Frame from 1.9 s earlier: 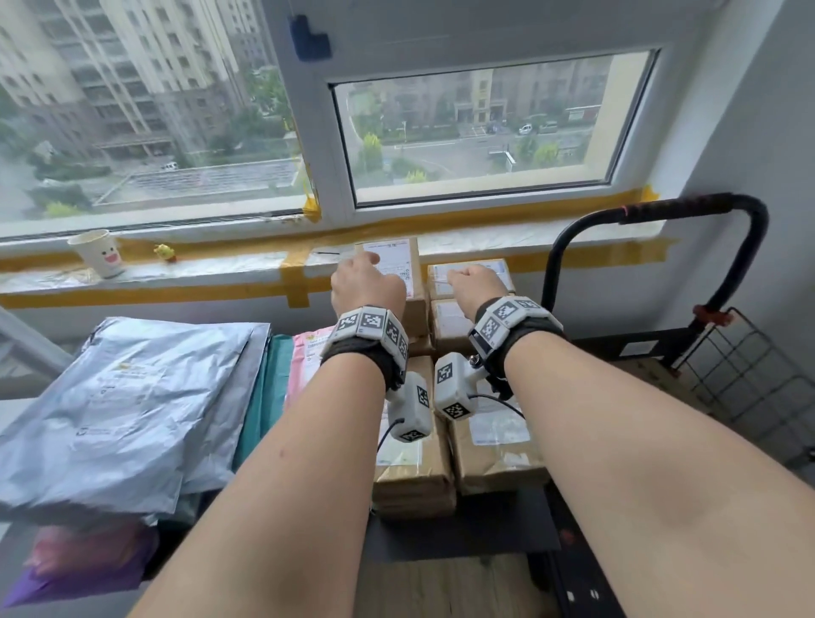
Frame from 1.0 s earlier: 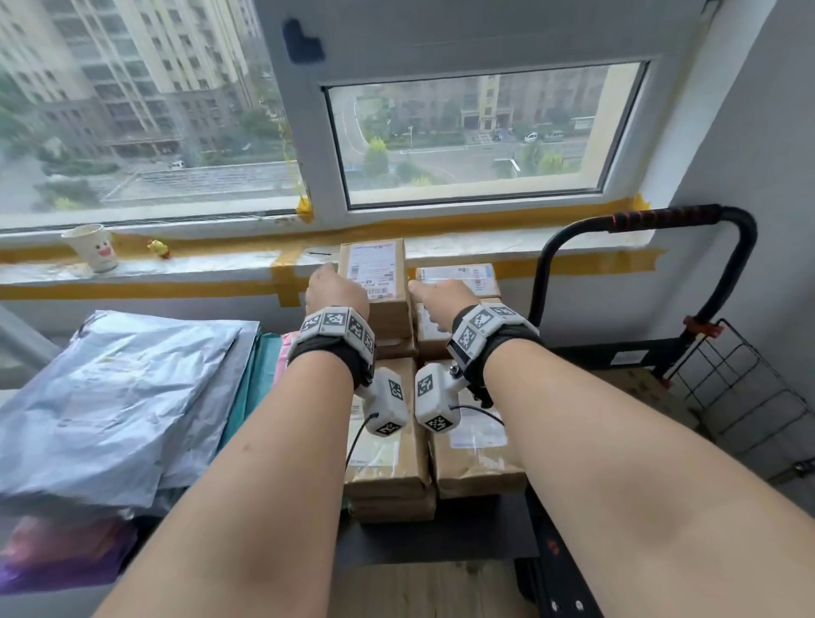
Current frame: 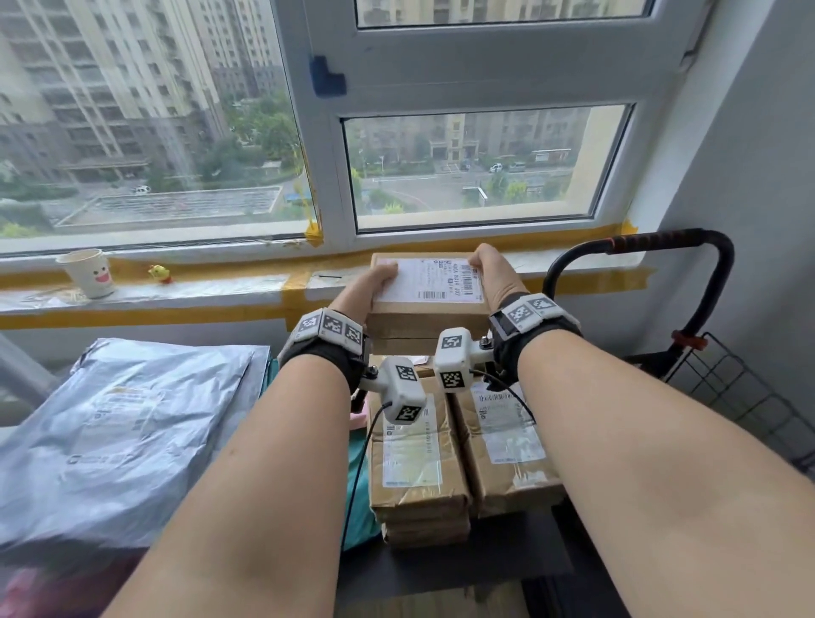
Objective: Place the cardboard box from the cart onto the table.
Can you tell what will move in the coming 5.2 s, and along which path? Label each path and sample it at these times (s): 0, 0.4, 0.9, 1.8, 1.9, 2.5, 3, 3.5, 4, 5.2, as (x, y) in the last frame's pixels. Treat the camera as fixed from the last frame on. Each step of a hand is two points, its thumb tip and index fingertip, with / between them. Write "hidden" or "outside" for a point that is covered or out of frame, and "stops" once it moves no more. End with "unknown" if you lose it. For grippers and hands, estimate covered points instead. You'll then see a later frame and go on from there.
small cardboard box with white label: (429, 291) (410, 267) (403, 305) (384, 304) stops
smaller narrow taped cardboard box: hidden hidden hidden (611, 527) (611, 527) (611, 527) (611, 527) (611, 527) (595, 521) (708, 454)
left hand: (399, 276)/(400, 300) (403, 257)/(363, 274) (392, 307)/(376, 328) (650, 337)/(624, 317) (673, 359)/(643, 339) (684, 454)/(692, 472) (655, 485)/(641, 490) (624, 531)/(604, 527) (601, 542)/(584, 538) (696, 454)/(661, 446)
right hand: (470, 260)/(471, 273) (424, 266)/(427, 293) (421, 316)/(415, 308) (693, 373)/(681, 379) (717, 392)/(707, 400) (748, 466)/(738, 466) (692, 502)/(690, 508) (642, 526)/(640, 519) (602, 553)/(615, 507) (709, 496)/(729, 465)

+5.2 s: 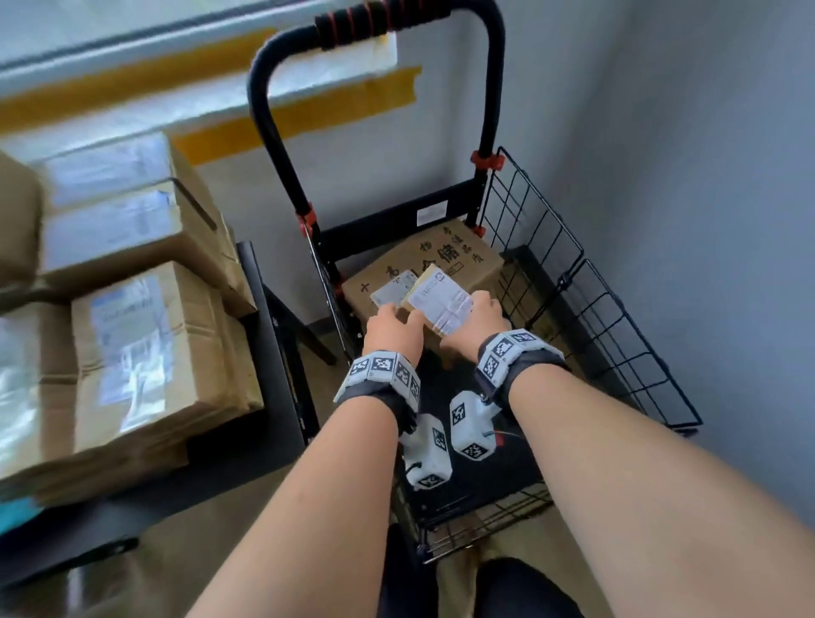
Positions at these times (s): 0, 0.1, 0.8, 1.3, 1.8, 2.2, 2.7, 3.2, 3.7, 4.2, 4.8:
smaller narrow taped cardboard box: (438, 302) (443, 304) (445, 362) (282, 281) outside outside outside (8, 151) (13, 159) stops
left hand: (416, 309)/(397, 304) (414, 298)/(384, 292) (443, 372)/(378, 355) (185, 335)/(204, 341) outside outside outside outside outside (193, 268)/(210, 235) (429, 339)/(415, 321)
right hand: (439, 345)/(469, 306) (443, 352)/(471, 303) (517, 403)/(471, 317) (347, 306)/(372, 275) outside outside outside outside/(13, 165) (26, 191)/(51, 190) (376, 305)/(372, 315) (509, 328)/(515, 337)

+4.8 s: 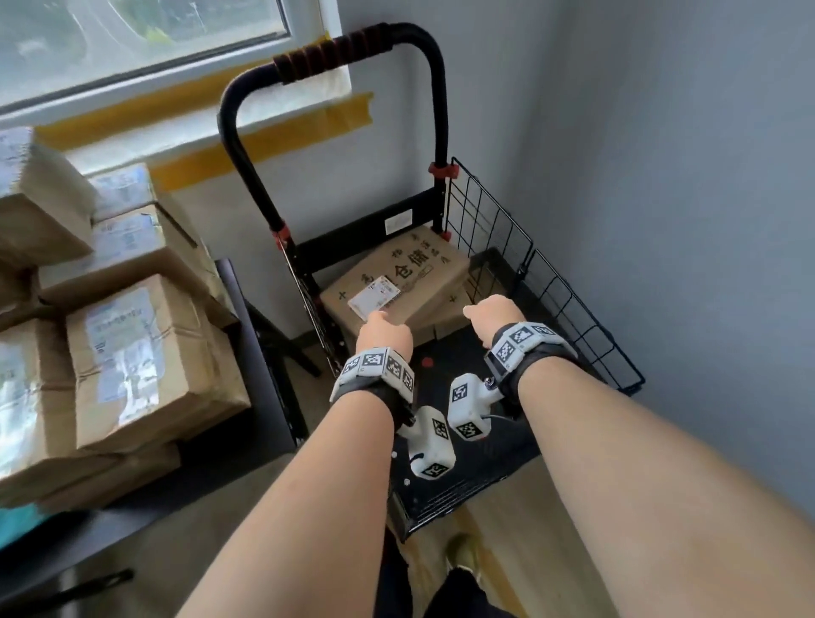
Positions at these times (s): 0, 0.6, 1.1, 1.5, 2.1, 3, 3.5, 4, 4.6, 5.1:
large cardboard box printed 仓储: (396, 280) (396, 280) (396, 280) (395, 272) (399, 275) (432, 269) (445, 299) (471, 362) (440, 485) outside
left hand: (396, 326)/(384, 312) (378, 309)/(376, 300) (385, 335)/(374, 322) (379, 351)/(371, 337) (375, 348)/(375, 342) (387, 321)/(370, 309) (394, 340)/(336, 350) (416, 396)/(357, 405) outside/(198, 567) outside
right hand: (467, 310)/(473, 319) (431, 292)/(441, 302) (406, 305)/(427, 310) (388, 310)/(412, 324) (391, 321)/(412, 333) (446, 298)/(456, 313) (450, 310)/(461, 325) (469, 383)/(466, 383) (459, 426)/(454, 413) (211, 526)/(262, 480)

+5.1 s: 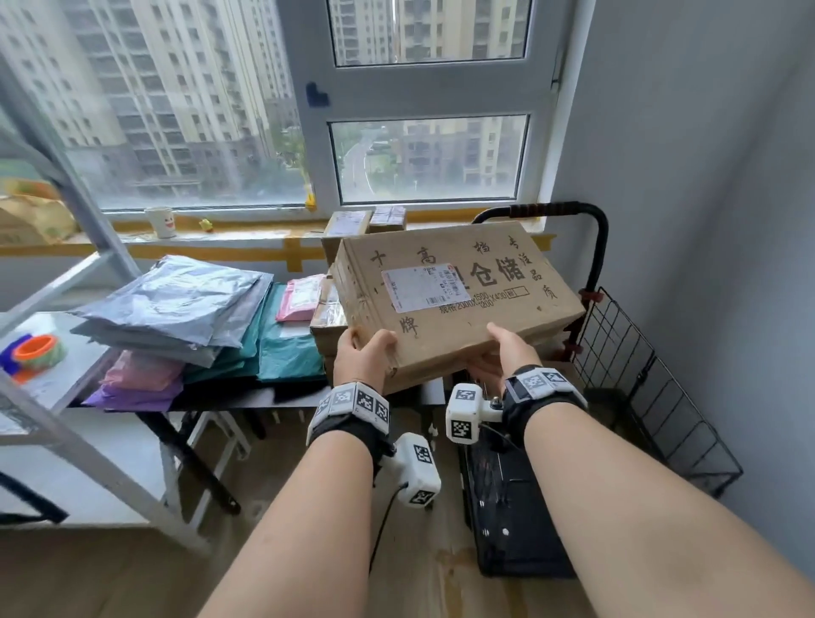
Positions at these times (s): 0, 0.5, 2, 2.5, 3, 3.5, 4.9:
large cardboard box printed 仓储: (456, 296) (356, 276) (251, 260) (155, 250) (201, 249) (217, 267) (250, 279)
left hand: (391, 330)/(364, 326) (268, 294)/(264, 306) (138, 293)/(140, 289) (54, 284)/(42, 277) (129, 266)/(130, 256) (162, 276)/(167, 272) (411, 324)/(422, 312)
right hand: (478, 324)/(483, 338) (398, 293)/(430, 319) (369, 271)/(378, 284) (263, 264)/(274, 268) (282, 267)/(297, 275) (279, 296)/(297, 302) (490, 370)/(492, 372)

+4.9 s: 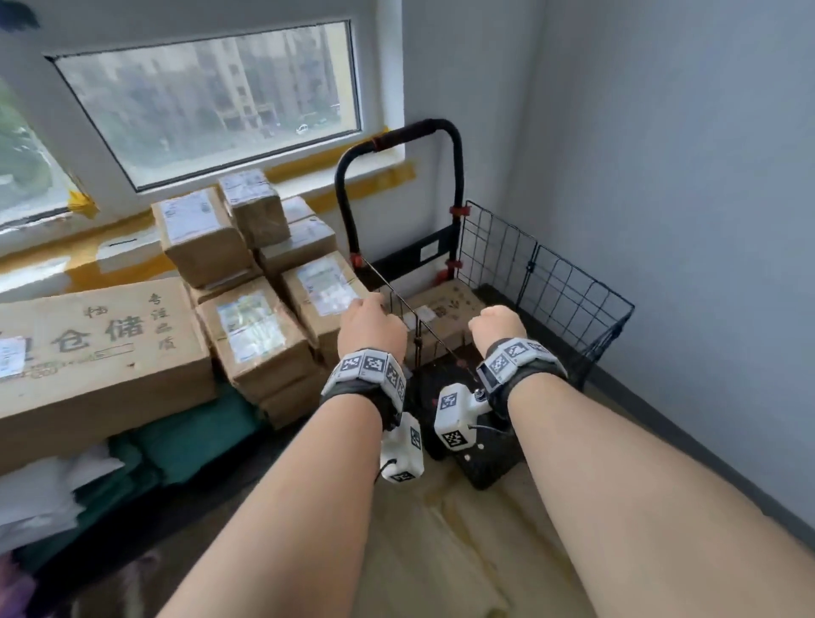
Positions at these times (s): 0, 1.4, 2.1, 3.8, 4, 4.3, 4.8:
large cardboard box printed 小型: (442, 319) (442, 319) (442, 319) (432, 315) (434, 311) (437, 302) (443, 291)
left hand: (384, 313)/(382, 293) (510, 261)/(492, 260) (472, 272)/(456, 272) (454, 326)/(444, 328) (454, 325)/(443, 327) (455, 321)/(443, 323) (456, 315)/(444, 317)
right hand: (480, 322)/(478, 323) (533, 267)/(536, 272) (503, 274)/(505, 280) (478, 318)/(480, 314) (469, 304)/(473, 311) (463, 295)/(475, 301) (466, 283)/(483, 279)

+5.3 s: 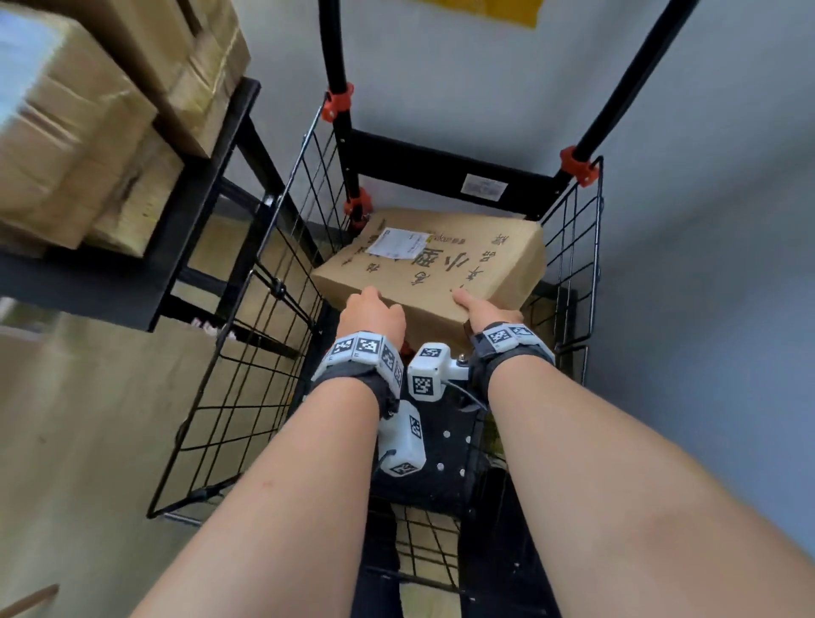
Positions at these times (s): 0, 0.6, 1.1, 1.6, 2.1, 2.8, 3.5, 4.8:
large cardboard box printed 小型: (430, 268) (449, 301) (381, 504) hidden hidden hidden outside outside
left hand: (390, 303)/(375, 294) (370, 359)/(345, 335) outside/(108, 610) unknown
right hand: (458, 293)/(512, 318) (480, 369)/(542, 394) outside unknown

